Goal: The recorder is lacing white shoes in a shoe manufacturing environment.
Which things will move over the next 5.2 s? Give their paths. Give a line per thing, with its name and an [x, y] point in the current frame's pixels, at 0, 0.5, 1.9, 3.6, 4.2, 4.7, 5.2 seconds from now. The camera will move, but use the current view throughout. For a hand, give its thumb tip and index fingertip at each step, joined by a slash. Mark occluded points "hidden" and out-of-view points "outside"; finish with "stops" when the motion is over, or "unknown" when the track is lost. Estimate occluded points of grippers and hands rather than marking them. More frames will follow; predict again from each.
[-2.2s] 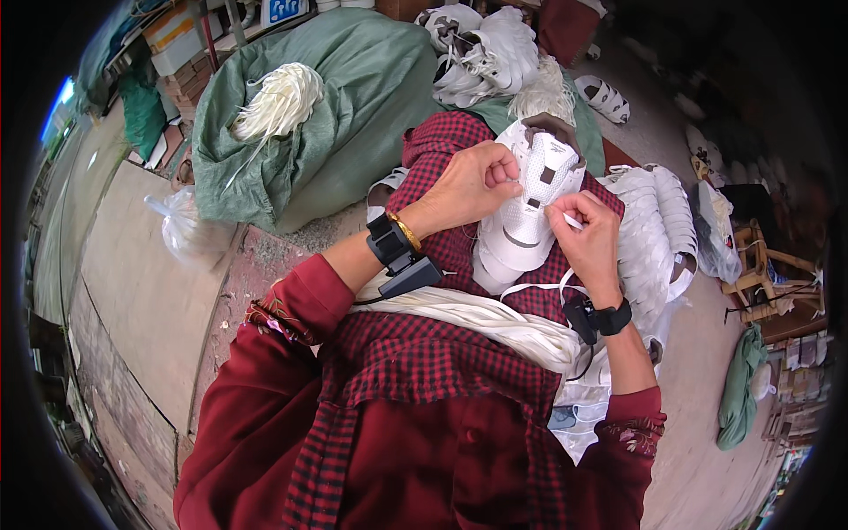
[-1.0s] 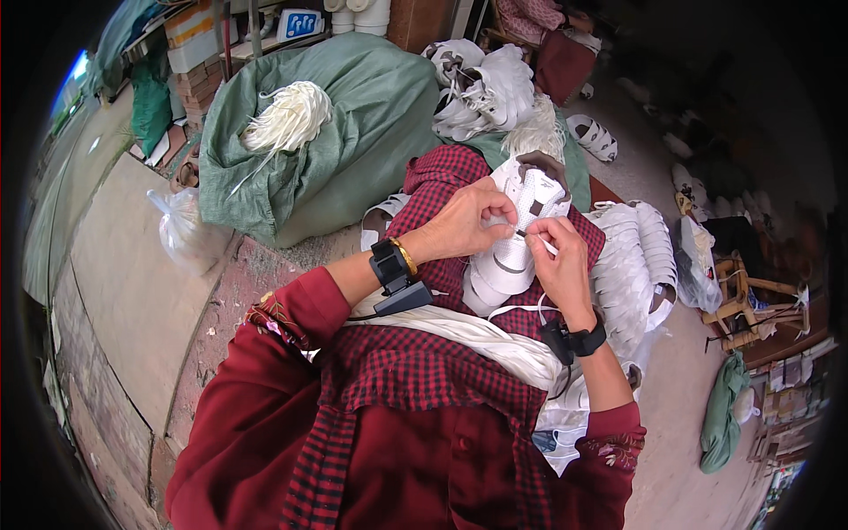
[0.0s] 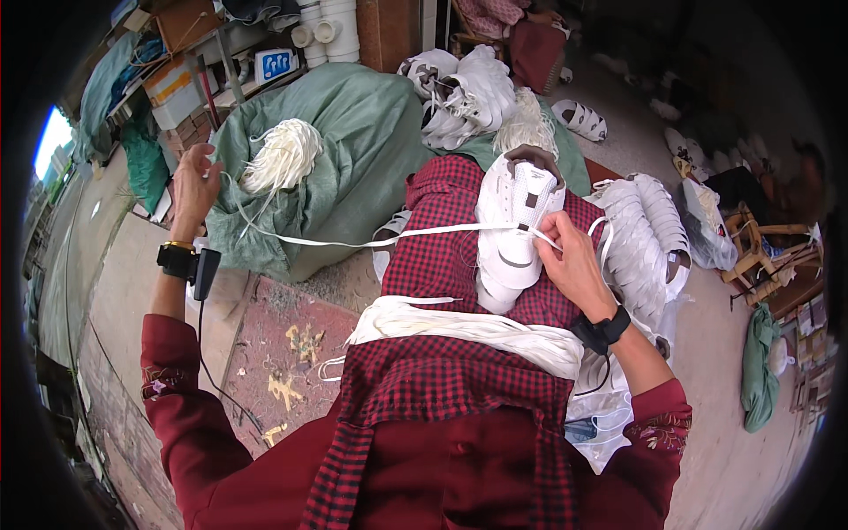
left hand: [216, 165]/[211, 153] [472, 230]/[481, 220] [158, 227]/[158, 219] [491, 224]/[493, 218] [492, 219]/[506, 211] [489, 224]/[496, 221] [492, 221]/[498, 219]
right hand: [541, 240]/[547, 231] [553, 248]/[555, 245] [741, 377]/[745, 373] [538, 234]/[537, 231] [545, 232]/[540, 210] [542, 245]/[537, 232] [544, 237]/[535, 234]

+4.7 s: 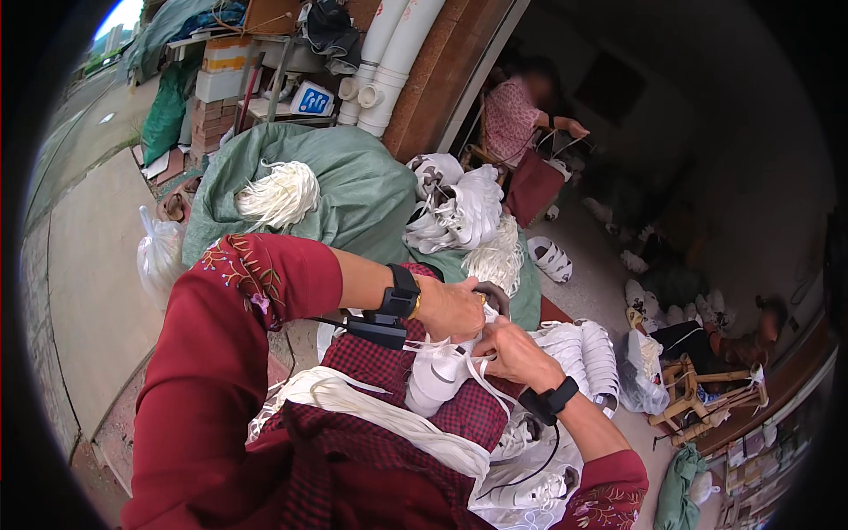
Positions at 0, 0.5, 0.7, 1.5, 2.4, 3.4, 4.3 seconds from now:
white shoelace: [461, 348] [463, 349] [472, 360] [466, 371] [467, 353] [465, 351] [477, 341]
left hand: [441, 336]/[448, 335] [444, 335]/[450, 334] [452, 342]/[457, 331] [446, 349]/[458, 341] [499, 327]/[492, 326] [489, 318]/[487, 328] [627, 66]/[630, 83]
right hand: [481, 367]/[480, 355] [486, 361]/[478, 356] [491, 354]/[477, 353] [465, 349]/[481, 347] [508, 309]/[495, 313] [499, 314]/[499, 309] [483, 370]/[487, 345]

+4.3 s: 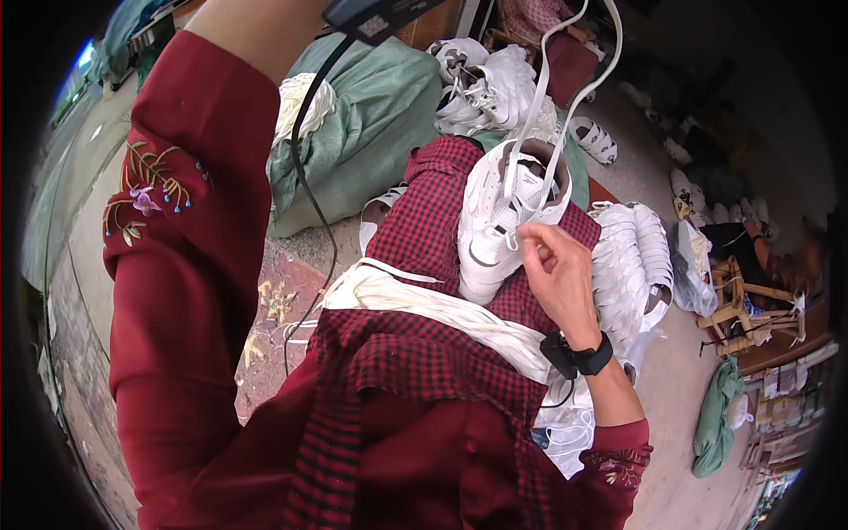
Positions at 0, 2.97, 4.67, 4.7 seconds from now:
white shoelace: [517, 209] [513, 208] [515, 151] [518, 158]
right hand: [528, 246]/[528, 216] [538, 125]/[531, 152] [593, 127]/[567, 167] [607, 126]/[580, 165]

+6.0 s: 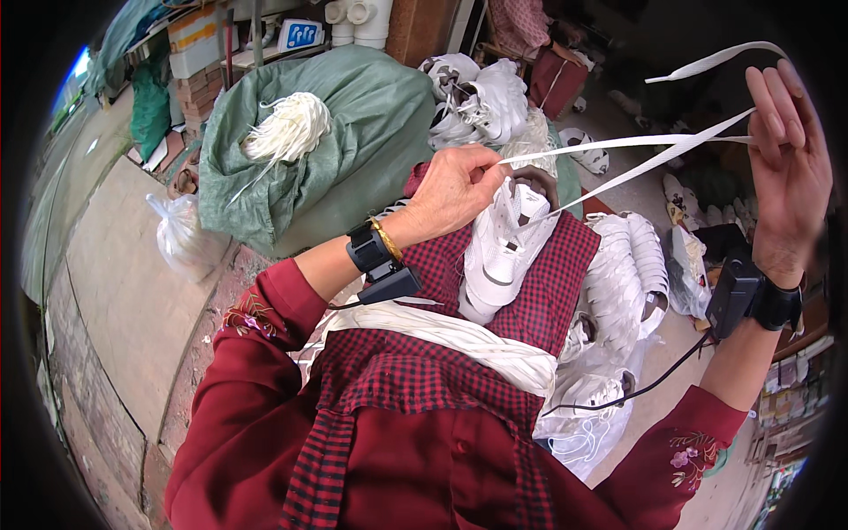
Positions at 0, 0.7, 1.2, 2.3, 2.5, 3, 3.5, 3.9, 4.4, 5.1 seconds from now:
white shoelace: [556, 211] [517, 236] [516, 236] [520, 224] [528, 243] [520, 263] [515, 235] stops
left hand: [502, 168]/[501, 173] [364, 136]/[376, 134] [382, 96]/[404, 98] [564, 46]/[589, 80] [660, 168]/[649, 228] [476, 413]/[473, 417] [382, 230]/[375, 273] [347, 164]/[372, 140] [495, 246]/[496, 236] [489, 225]/[480, 221]

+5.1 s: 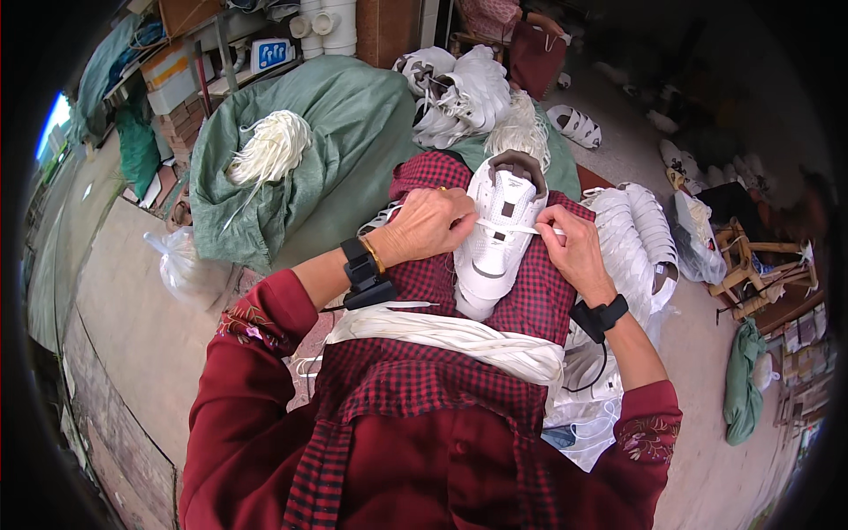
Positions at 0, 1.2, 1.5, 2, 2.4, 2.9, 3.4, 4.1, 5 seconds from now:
left hand: [472, 218]/[463, 216] [208, 134]/[206, 126] [126, 149]/[127, 135] [250, 142]/[253, 118] [463, 196]/[472, 188] [471, 219]/[477, 212] [475, 218]/[479, 212] [473, 213]/[485, 214] [531, 175]/[528, 189]
right hand: [541, 227]/[546, 222] [740, 278]/[741, 267] [786, 302]/[792, 287] [621, 254]/[620, 246] [529, 227]/[532, 225] [526, 233]/[528, 230] [522, 233]/[525, 229] [539, 244]/[529, 230] [548, 177]/[529, 189]

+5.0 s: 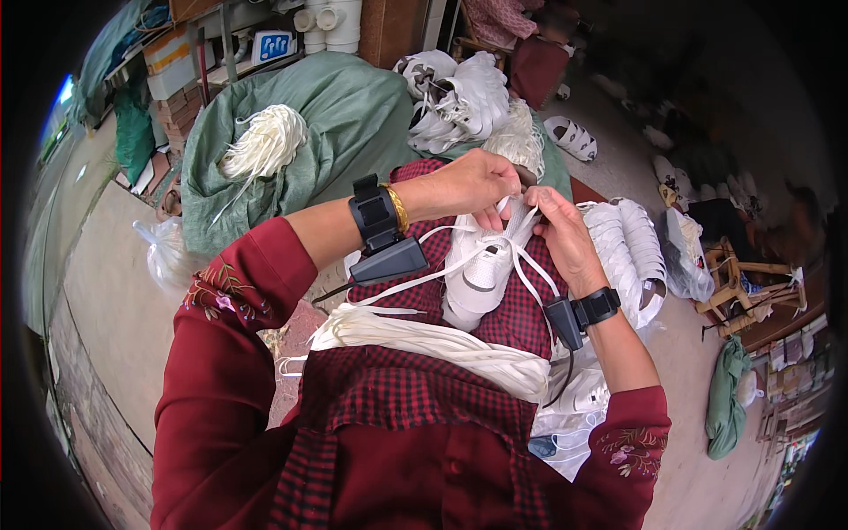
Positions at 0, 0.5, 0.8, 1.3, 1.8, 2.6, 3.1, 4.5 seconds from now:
white shoelace: [498, 241] [514, 251] [506, 236] [506, 238] [494, 237] [496, 229] stops
left hand: [525, 186]/[521, 201] [520, 236]/[512, 228] [480, 198]/[472, 196] [315, 97]/[308, 87] [464, 226]/[458, 212] [422, 171]/[407, 173] [455, 266]/[456, 251] [474, 229]/[457, 226]
right hand: [542, 189]/[522, 200] [519, 215]/[510, 203] [521, 214]/[517, 220] [660, 255]/[662, 251] [518, 273]/[523, 251] [518, 242]/[533, 243] [522, 246]/[530, 240] [553, 237]/[550, 230]

